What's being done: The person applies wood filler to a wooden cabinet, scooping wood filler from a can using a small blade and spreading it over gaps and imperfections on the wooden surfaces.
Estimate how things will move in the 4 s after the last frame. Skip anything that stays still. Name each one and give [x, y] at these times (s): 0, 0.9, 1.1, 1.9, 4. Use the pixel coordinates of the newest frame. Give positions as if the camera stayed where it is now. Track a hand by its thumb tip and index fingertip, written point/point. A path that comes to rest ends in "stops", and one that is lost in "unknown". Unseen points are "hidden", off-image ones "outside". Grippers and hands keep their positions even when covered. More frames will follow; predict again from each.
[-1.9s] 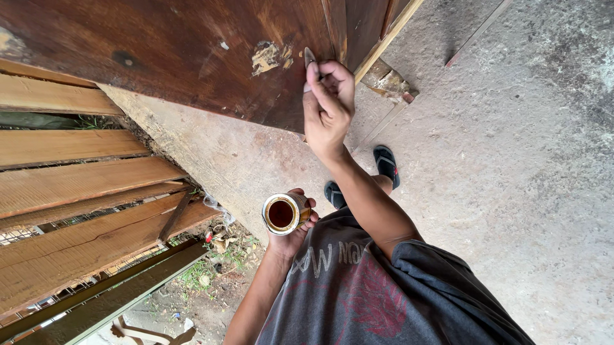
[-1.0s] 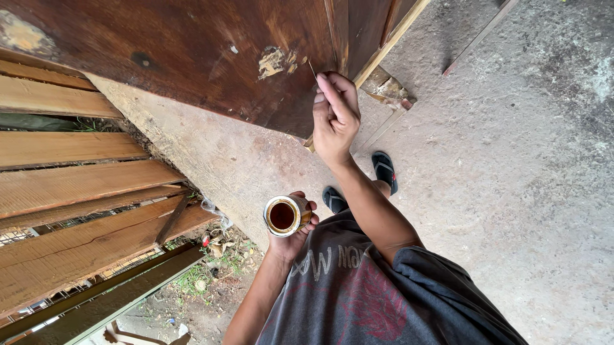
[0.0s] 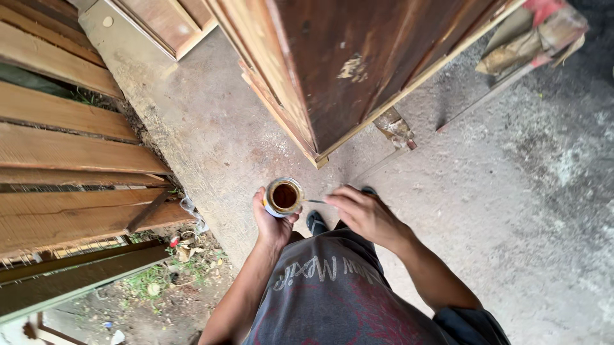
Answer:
small open can of wood filler: [283, 197] [279, 198] [227, 205] [314, 219] [362, 199]
small pointed metal blade: [320, 201] [306, 199] [332, 205] [333, 196] [380, 180]
left hand: [260, 187]/[288, 186] [250, 188]/[272, 178] [205, 200]/[231, 189] [295, 196]/[320, 193] [314, 321]/[318, 306]
right hand: [337, 210]/[325, 197] [321, 210]/[311, 194] [347, 213]/[333, 199] [333, 221]/[325, 199] [366, 225]/[360, 191]

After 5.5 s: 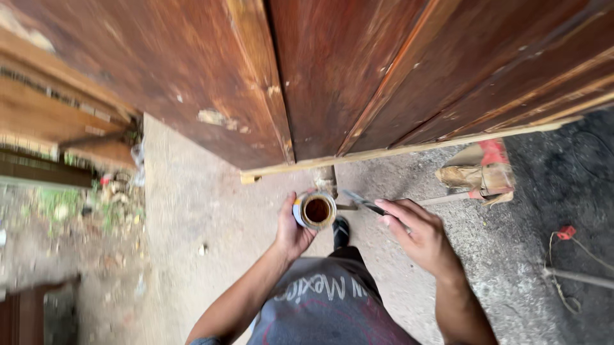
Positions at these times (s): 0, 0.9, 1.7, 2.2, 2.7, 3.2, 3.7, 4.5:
small pointed metal blade: [372, 206] hidden [433, 148] [403, 111] [421, 107] [419, 108] [418, 105] [380, 112]
left hand: [292, 196]/[316, 192] [277, 198]/[296, 189] [291, 192]/[317, 185] [288, 195]/[313, 190] stops
right hand: [387, 220]/[382, 196] [344, 209]/[337, 195] [431, 157]/[440, 143] [411, 116]/[407, 108] [420, 109]/[412, 102] [420, 110]/[404, 101] [417, 108]/[404, 99] [386, 113]/[371, 106]

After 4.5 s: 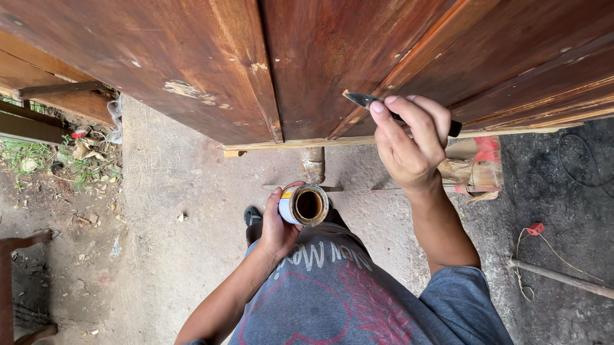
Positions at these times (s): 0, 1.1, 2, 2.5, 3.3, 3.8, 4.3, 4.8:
small pointed metal blade: [384, 107] [390, 88] [395, 90] [381, 98] [371, 97] [389, 85] [373, 98] [376, 101]
right hand: [389, 108]/[375, 101] [390, 97]/[378, 85] [391, 92]/[381, 85] [378, 103]/[367, 93] [367, 102]/[358, 93] [383, 97]/[374, 87] [370, 105]/[361, 95] [372, 106]/[362, 95]

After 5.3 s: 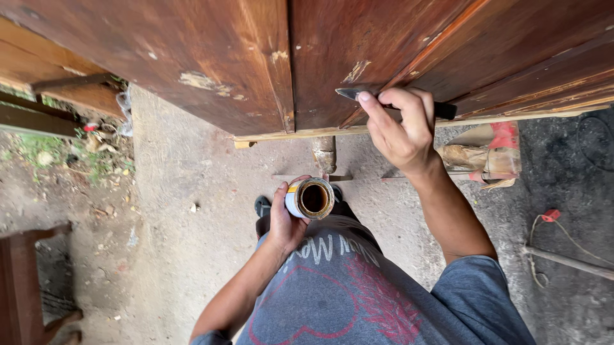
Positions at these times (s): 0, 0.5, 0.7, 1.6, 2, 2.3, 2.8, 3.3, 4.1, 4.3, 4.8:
small open can of wood filler: [310, 198] [312, 200] [313, 200] [313, 202] [307, 197] [289, 199] [309, 200] [308, 201] [303, 194] [301, 184] [320, 181]
small pointed metal blade: [376, 98] [389, 81] [391, 79] [395, 81] [386, 65] [353, 79] [382, 87] [393, 77] [385, 58] [375, 105] [357, 188]
left hand: [284, 183]/[310, 178] [285, 185]/[312, 180] [286, 184]/[313, 179] [286, 186]/[313, 181] [285, 183]/[309, 178] [272, 186]/[302, 182] [285, 182]/[322, 187] [282, 185]/[319, 188] [281, 180]/[312, 186] [283, 171]/[315, 169] [291, 160]/[313, 156]
right hand: [374, 98]/[363, 88] [384, 86]/[377, 76] [386, 83]/[379, 75] [397, 90]/[385, 77] [374, 83]/[376, 73] [363, 89]/[365, 73] [396, 96]/[388, 84] [395, 83]/[384, 76] [383, 81]/[383, 67] [373, 157]/[358, 139] [379, 206]/[362, 189]

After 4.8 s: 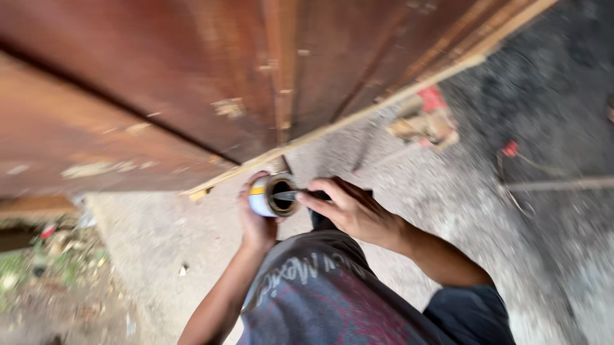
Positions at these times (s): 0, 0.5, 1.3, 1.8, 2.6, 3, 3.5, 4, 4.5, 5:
small open can of wood filler: [273, 196] [265, 208] [258, 208] [257, 211] [254, 210] [257, 211] [246, 220] [247, 218] [254, 213] [251, 205]
small pointed metal blade: [301, 196] [294, 206] [285, 203] [308, 121] [275, 26] [263, 37] [254, 82] [283, 24] outside outside
left hand: [238, 184]/[259, 174] [229, 199]/[253, 185] [221, 206]/[245, 188] [223, 206]/[250, 189] [219, 206]/[247, 190] [221, 209]/[248, 193] [215, 213]/[249, 204] [216, 216]/[249, 212] [226, 212]/[257, 202] [223, 205]/[254, 196]
right hand: [328, 206]/[304, 196] [325, 214]/[298, 201] [304, 212]/[292, 204] [327, 123]/[317, 119] [285, 36]/[253, 26] [280, 47]/[248, 38] [265, 88]/[258, 72] [309, 44]/[296, 14] [338, 9]/outside [329, 14]/outside

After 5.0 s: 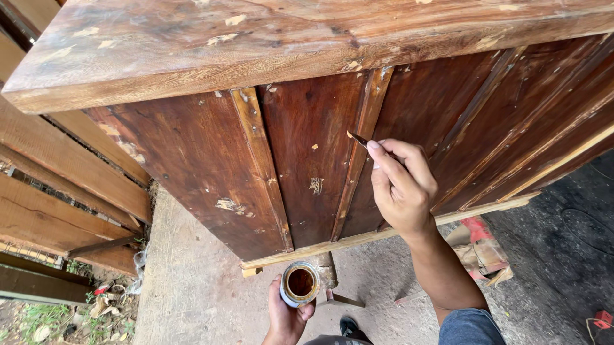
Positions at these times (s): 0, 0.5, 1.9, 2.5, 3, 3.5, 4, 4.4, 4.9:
small open can of wood filler: [299, 284] [307, 294] stops
small pointed metal blade: [365, 143] [351, 128] [345, 113] [353, 117] [340, 117] [338, 116] [350, 126] [336, 126] [335, 118]
left hand: [277, 277]/[304, 276] [285, 285]/[318, 283] [287, 283]/[319, 278] stops
right hand: [381, 156]/[375, 141] [364, 145]/[354, 126] [360, 137]/[349, 115] [360, 138]/[353, 118] [354, 141]/[342, 119] [352, 143]/[341, 123] [354, 142]/[350, 127] [348, 145]/[340, 129] [345, 141]/[336, 125]

